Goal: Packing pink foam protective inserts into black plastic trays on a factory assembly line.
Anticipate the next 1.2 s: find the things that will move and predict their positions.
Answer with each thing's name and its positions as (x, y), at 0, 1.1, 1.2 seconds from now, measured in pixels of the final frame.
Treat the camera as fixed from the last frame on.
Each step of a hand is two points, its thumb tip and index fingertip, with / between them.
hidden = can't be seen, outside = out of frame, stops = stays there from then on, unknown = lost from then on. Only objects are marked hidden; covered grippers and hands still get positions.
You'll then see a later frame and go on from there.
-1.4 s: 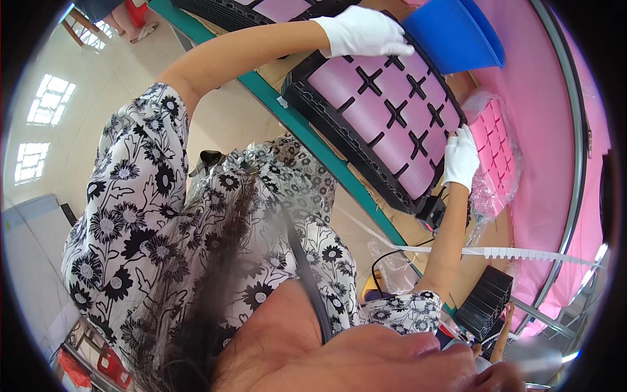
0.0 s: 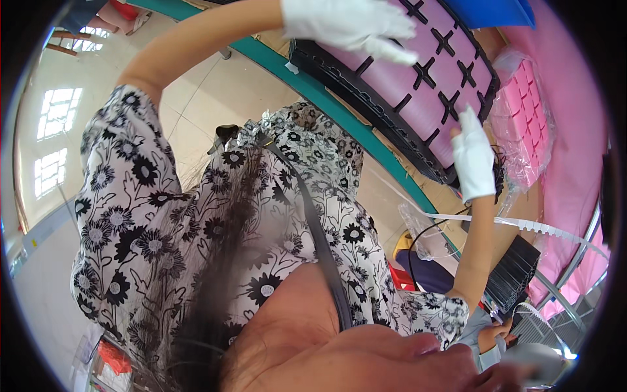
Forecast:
left hand: (400, 63)/(410, 29) (350, 100)/(358, 50) (354, 100)/(360, 51)
right hand: (459, 128)/(467, 109) (434, 159)/(445, 141) (433, 154)/(445, 136)

